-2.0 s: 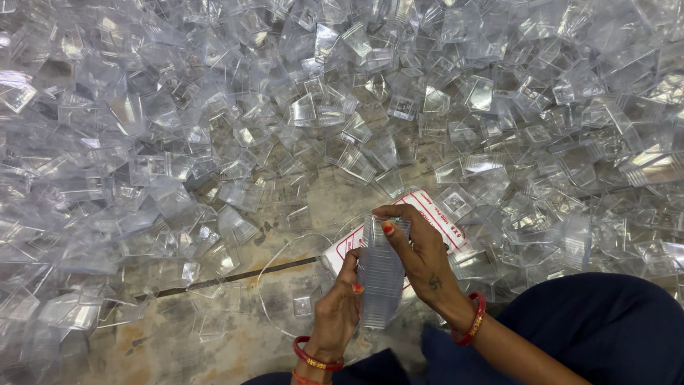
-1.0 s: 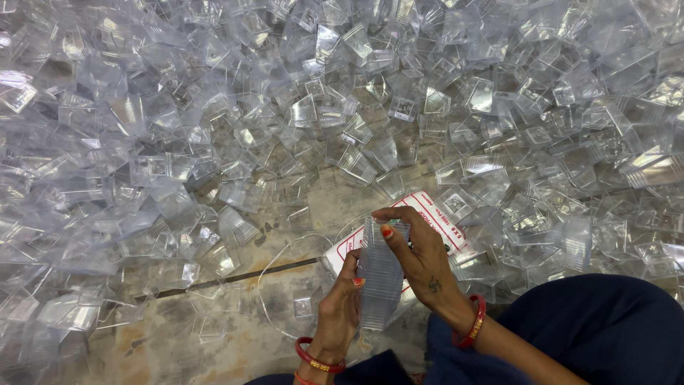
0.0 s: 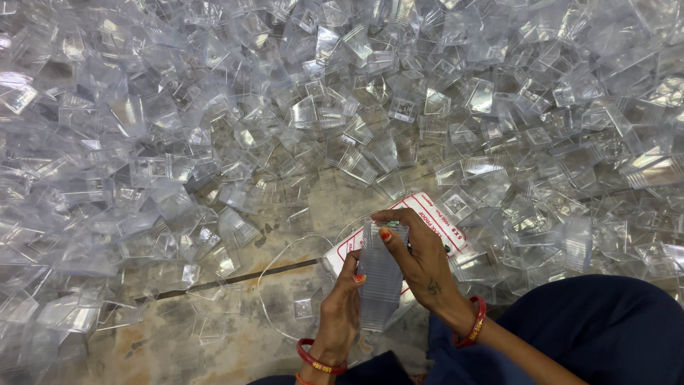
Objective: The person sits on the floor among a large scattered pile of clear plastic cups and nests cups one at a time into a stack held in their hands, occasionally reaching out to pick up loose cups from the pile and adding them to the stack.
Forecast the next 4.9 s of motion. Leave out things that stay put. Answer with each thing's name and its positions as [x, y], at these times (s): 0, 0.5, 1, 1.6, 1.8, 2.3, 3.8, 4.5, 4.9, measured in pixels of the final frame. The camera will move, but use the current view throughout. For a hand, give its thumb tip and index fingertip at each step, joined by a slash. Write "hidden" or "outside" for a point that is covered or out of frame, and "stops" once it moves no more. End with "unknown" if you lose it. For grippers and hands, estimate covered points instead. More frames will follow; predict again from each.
left hand: [359, 275]/[373, 247] [356, 272]/[375, 251] [360, 272]/[377, 252] [361, 273]/[376, 248] [361, 272]/[375, 246] [360, 271]/[374, 246] [351, 261]/[373, 249] [353, 263]/[371, 250] [348, 259]/[367, 244]
right hand: [384, 231]/[377, 217] [382, 233]/[376, 218] [382, 233]/[376, 218] [381, 231]/[377, 212] [381, 230]/[377, 213] [380, 234]/[377, 214] [373, 241]/[370, 221] [370, 246]/[370, 223] [369, 247]/[369, 224]

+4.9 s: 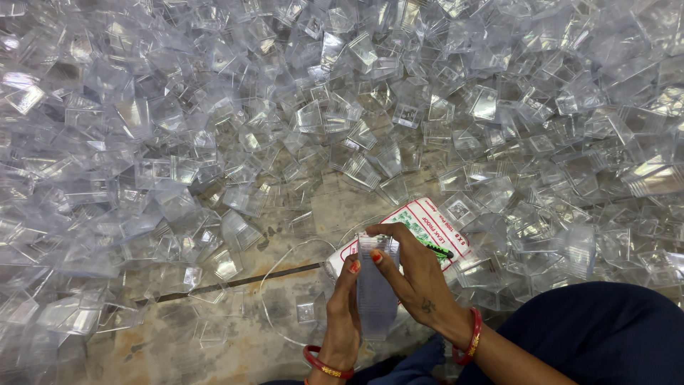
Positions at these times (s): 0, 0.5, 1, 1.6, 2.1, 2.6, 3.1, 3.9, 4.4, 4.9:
tall stack of clear plastic cups: [376, 288] [376, 288] [373, 289] [371, 290] [369, 291] [368, 291] [363, 293] [343, 280] [209, 309] hidden
left hand: [351, 264]/[370, 249] [354, 264]/[369, 251] [351, 263]/[370, 252] [351, 261]/[368, 257] [349, 257]/[367, 267] [352, 262]/[362, 257] [353, 267]/[349, 250] [378, 284]/[343, 264] [245, 297]/[193, 304] [212, 344]/[179, 329]
right hand: [373, 253]/[372, 229] [371, 252]/[371, 229] [370, 255]/[370, 233] [368, 258]/[367, 236] [367, 261]/[367, 239] [370, 261]/[361, 247] [376, 274]/[365, 266] [383, 275]/[376, 269] [457, 188]/[455, 184] [437, 207]/[433, 202]

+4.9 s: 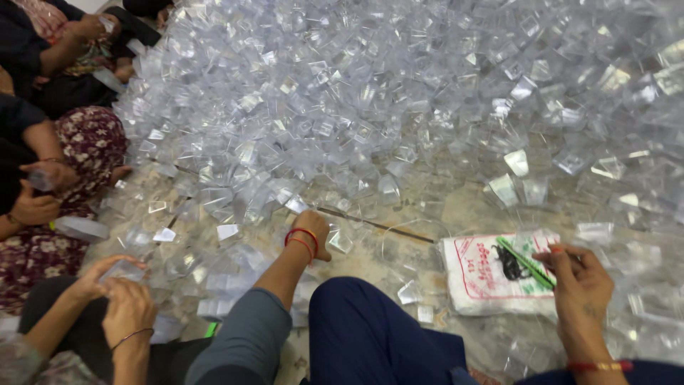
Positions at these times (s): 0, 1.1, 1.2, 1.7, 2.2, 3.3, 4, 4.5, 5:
short stack of clear plastic cups: hidden hidden hidden [464, 243] [465, 248] [450, 236] [463, 233] [465, 222] [465, 222]
clear plastic cup: hidden hidden hidden hidden hidden [504, 198] [505, 202] [475, 222] [474, 219]
left hand: [328, 258]/[314, 237] [422, 246]/[411, 205] [478, 289]/[467, 219] [474, 238]/[471, 223] [472, 240]/[466, 225] [435, 210]/[454, 217] [470, 214]/[472, 211] [486, 225]/[467, 199] [483, 226]/[463, 203]
right hand: [557, 252]/[554, 248] [498, 261]/[492, 256] [498, 268]/[492, 262] [528, 221]/[526, 207] [526, 202]/[519, 203] [472, 223]/[481, 208] [523, 202]/[519, 195] [494, 235]/[485, 231] [502, 228]/[488, 228]

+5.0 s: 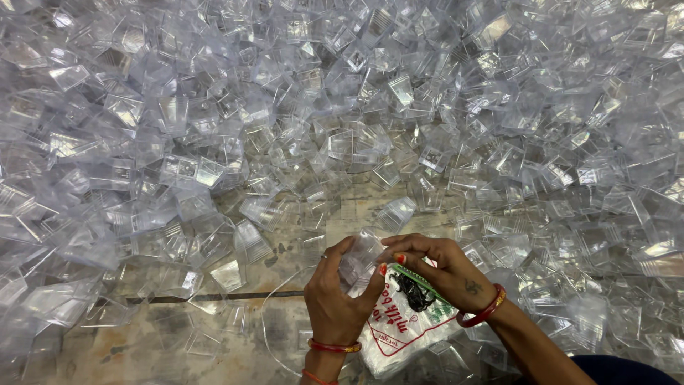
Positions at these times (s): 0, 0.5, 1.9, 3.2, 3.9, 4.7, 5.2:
short stack of clear plastic cups: [360, 263] [359, 264] [319, 271] [359, 282] [360, 281] [373, 278] [287, 271]
clear plastic cup: [398, 214] [398, 214] hidden [397, 259] [397, 258] [388, 265] hidden
left hand: [382, 266]/[352, 239] [384, 269]/[353, 241] [294, 251]/[311, 249] [387, 279]/[378, 269] [387, 278]/[377, 267] [377, 272]/[374, 253] [254, 253]/[274, 241]
right hand: [401, 259]/[385, 259] [397, 255]/[388, 250] [403, 222]/[375, 208] [412, 263]/[388, 245] [411, 256]/[389, 242] [399, 260]/[378, 243] [402, 246]/[399, 217]

